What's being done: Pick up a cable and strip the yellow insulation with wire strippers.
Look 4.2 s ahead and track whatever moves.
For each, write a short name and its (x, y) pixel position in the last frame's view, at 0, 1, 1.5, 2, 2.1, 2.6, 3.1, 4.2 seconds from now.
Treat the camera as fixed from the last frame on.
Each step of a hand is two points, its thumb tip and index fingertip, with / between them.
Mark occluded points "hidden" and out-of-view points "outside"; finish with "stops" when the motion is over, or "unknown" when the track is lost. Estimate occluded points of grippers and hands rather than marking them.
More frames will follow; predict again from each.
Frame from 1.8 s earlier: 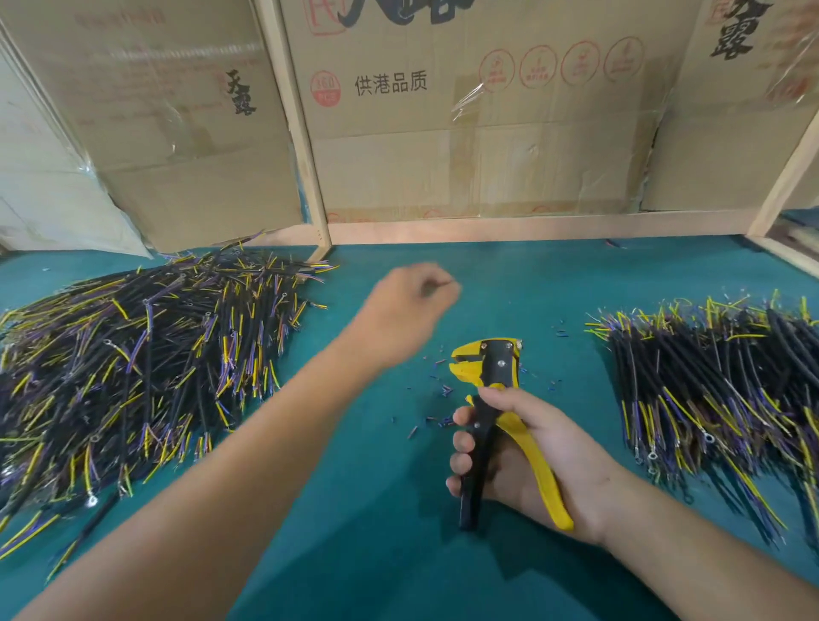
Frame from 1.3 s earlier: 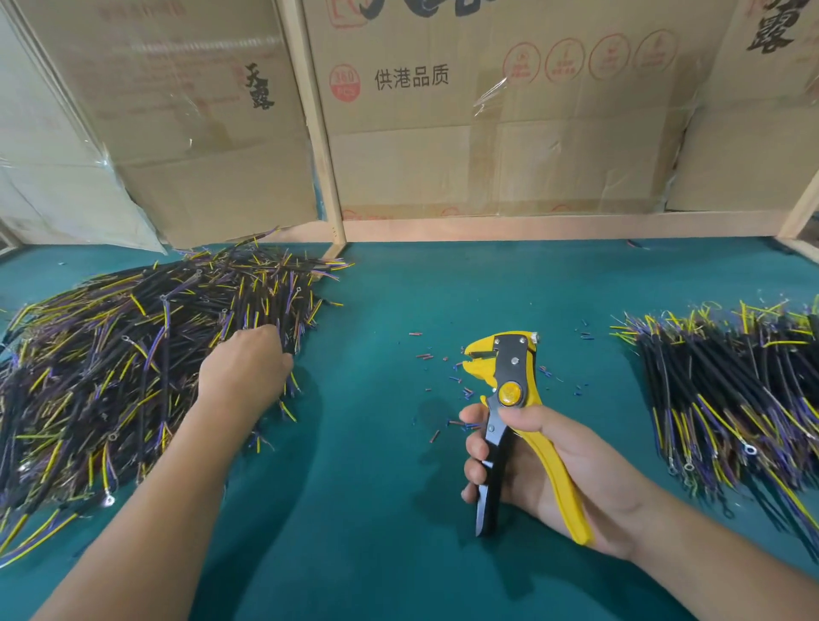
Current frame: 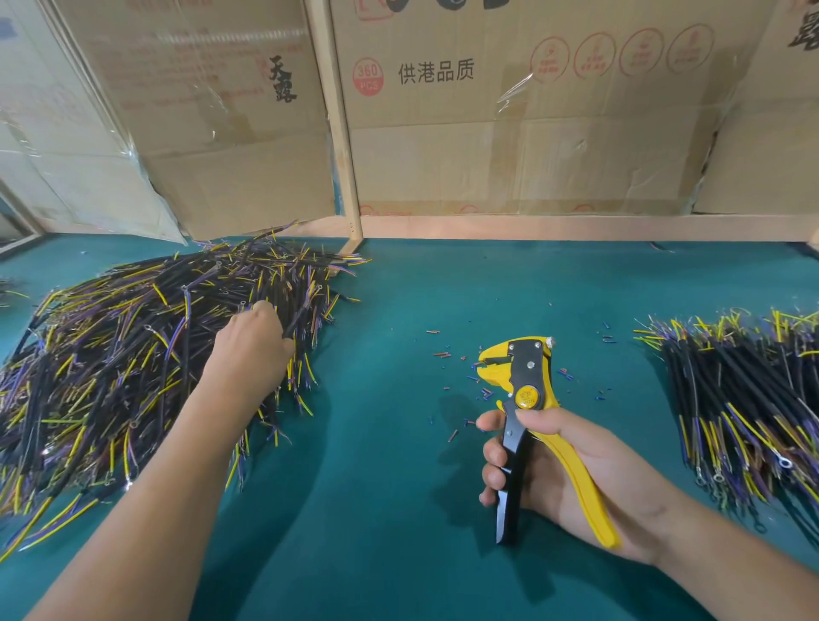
black cable with coloured wires: hidden (428, 338) (434, 348) (441, 378) (441, 376) (422, 358) (452, 370) (450, 384)
left hand: (280, 336)/(268, 340) (426, 355)/(438, 336) (449, 349)/(408, 374) (464, 361)/(412, 391) (463, 358)/(413, 390) (427, 325)/(418, 362) (463, 345)/(451, 380) (432, 320)/(408, 377)
right hand: (508, 423)/(469, 432) (506, 417)/(472, 433) (504, 416)/(469, 433) (504, 419)/(471, 433) (509, 420)/(470, 433) (503, 431)/(475, 435) (493, 448)/(481, 444) (485, 450)/(477, 449)

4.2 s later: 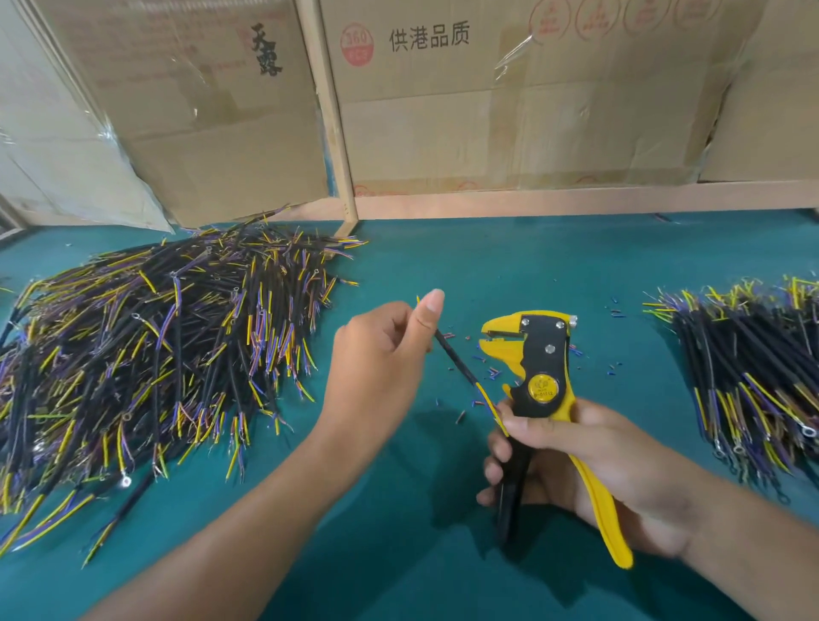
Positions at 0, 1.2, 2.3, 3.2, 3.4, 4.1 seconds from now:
yellow and black wire stripper: (543, 410) (562, 397) (548, 415) (560, 443) (562, 439) (573, 433)
black cable with coloured wires: (458, 362) (478, 378) (439, 357) (452, 351) (453, 352) (463, 351)
left hand: (436, 296)/(413, 358) (489, 358)/(484, 371) (445, 353)/(453, 357) (476, 335)/(468, 343) (473, 334)/(472, 345) (469, 341)/(470, 354)
right hand: (498, 430)/(489, 429) (514, 410)/(509, 414) (512, 435)/(493, 435) (503, 457)/(505, 462) (508, 445)/(512, 467) (514, 420)/(537, 475)

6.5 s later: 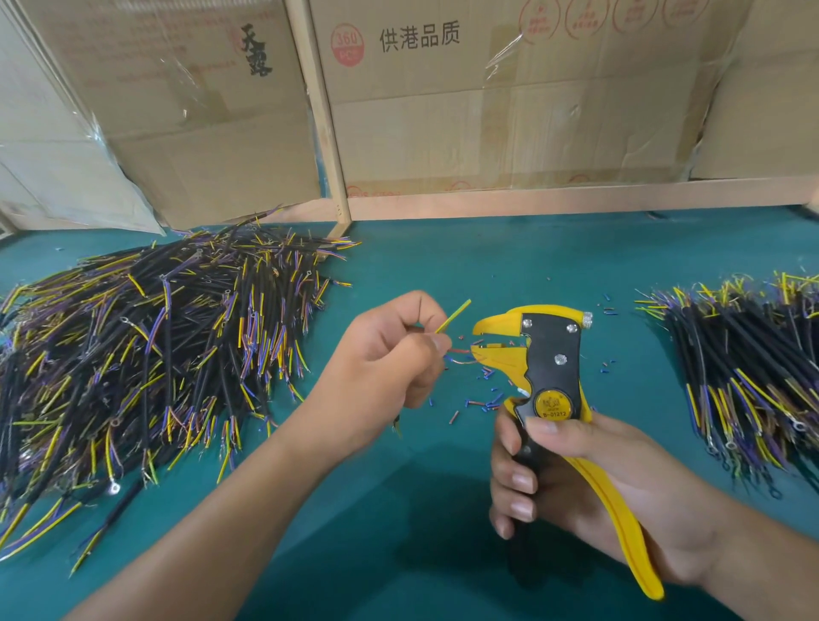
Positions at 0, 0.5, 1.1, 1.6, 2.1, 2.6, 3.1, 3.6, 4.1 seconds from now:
yellow and black wire stripper: (553, 424) (556, 431) (561, 440) (566, 433) (558, 438) (563, 437) (569, 427) stops
black cable with coloured wires: (420, 360) (422, 362) (426, 369) (425, 371) (428, 377) (427, 381) (442, 358) stops
left hand: (443, 343)/(432, 352) (448, 334)/(437, 348) (455, 340)/(445, 355) (450, 367)/(441, 362) (451, 372)/(442, 369) (452, 369)/(449, 368) (467, 351)/(464, 354) (456, 352)/(457, 354) (463, 354)/(452, 359)

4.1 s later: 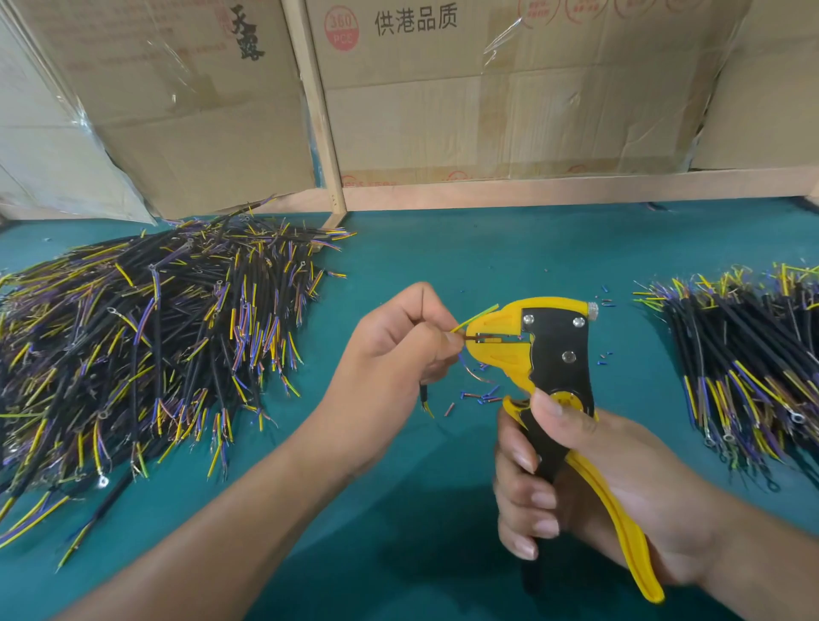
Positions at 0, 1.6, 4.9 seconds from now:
yellow and black wire stripper: (564, 424) hidden (541, 415)
black cable with coloured wires: (435, 356) (411, 318) (689, 344)
left hand: (458, 345)/(446, 350) (433, 307)/(423, 336) (667, 284)/(647, 308)

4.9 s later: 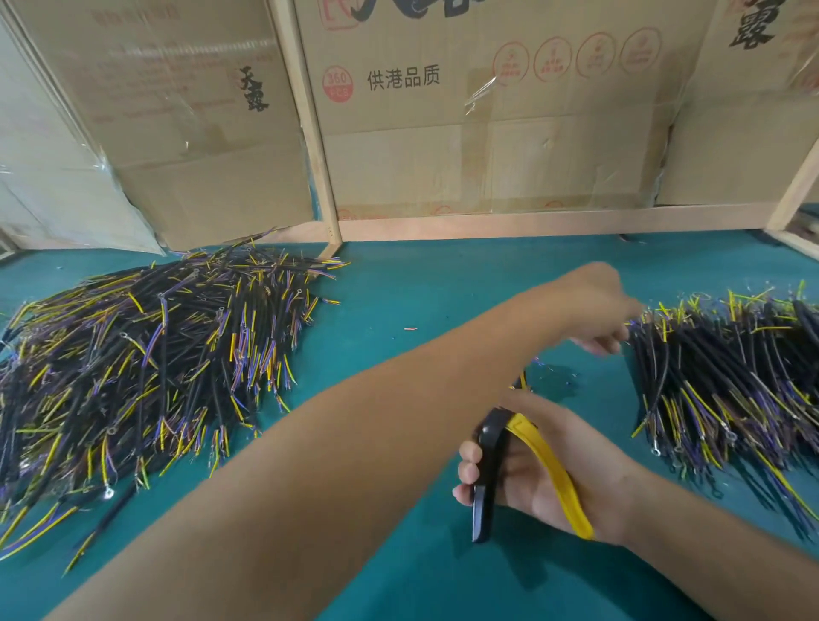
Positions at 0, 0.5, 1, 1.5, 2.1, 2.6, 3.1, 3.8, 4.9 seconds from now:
yellow and black wire stripper: (509, 429) (504, 428) (499, 426) (500, 413) stops
black cable with coloured wires: hidden hidden hidden hidden (356, 332) (431, 394) (424, 382) (412, 369) (389, 379)

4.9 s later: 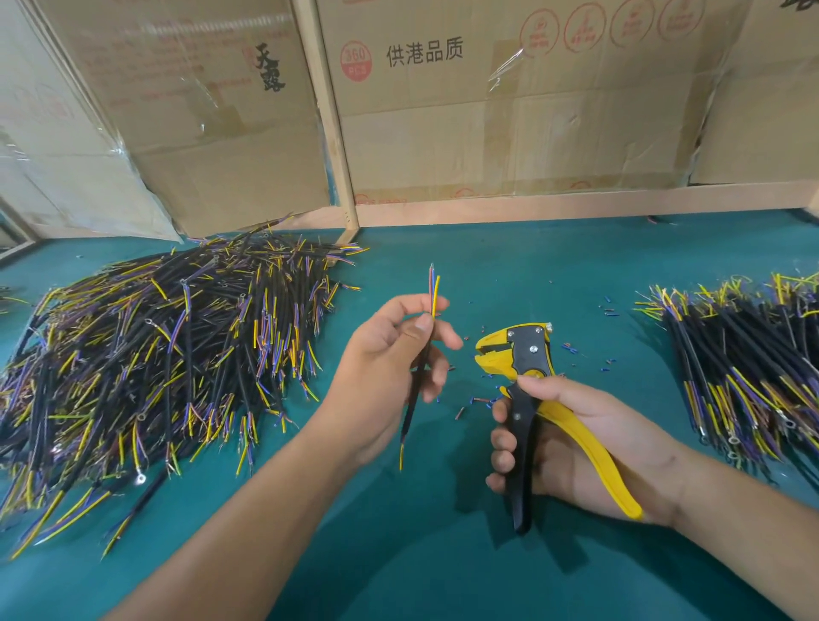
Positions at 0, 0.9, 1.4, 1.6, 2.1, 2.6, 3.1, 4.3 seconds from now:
black cable with coloured wires: (421, 365) (433, 391) (411, 348) (414, 342) (434, 349) (435, 346) (414, 341) (406, 327)
left hand: (426, 319)/(443, 312) (437, 332)/(440, 336) (447, 333)/(436, 322) (432, 325)/(430, 322) (442, 337)/(458, 335) (447, 340)/(455, 332) (445, 326)/(445, 332) (411, 316)/(439, 336)

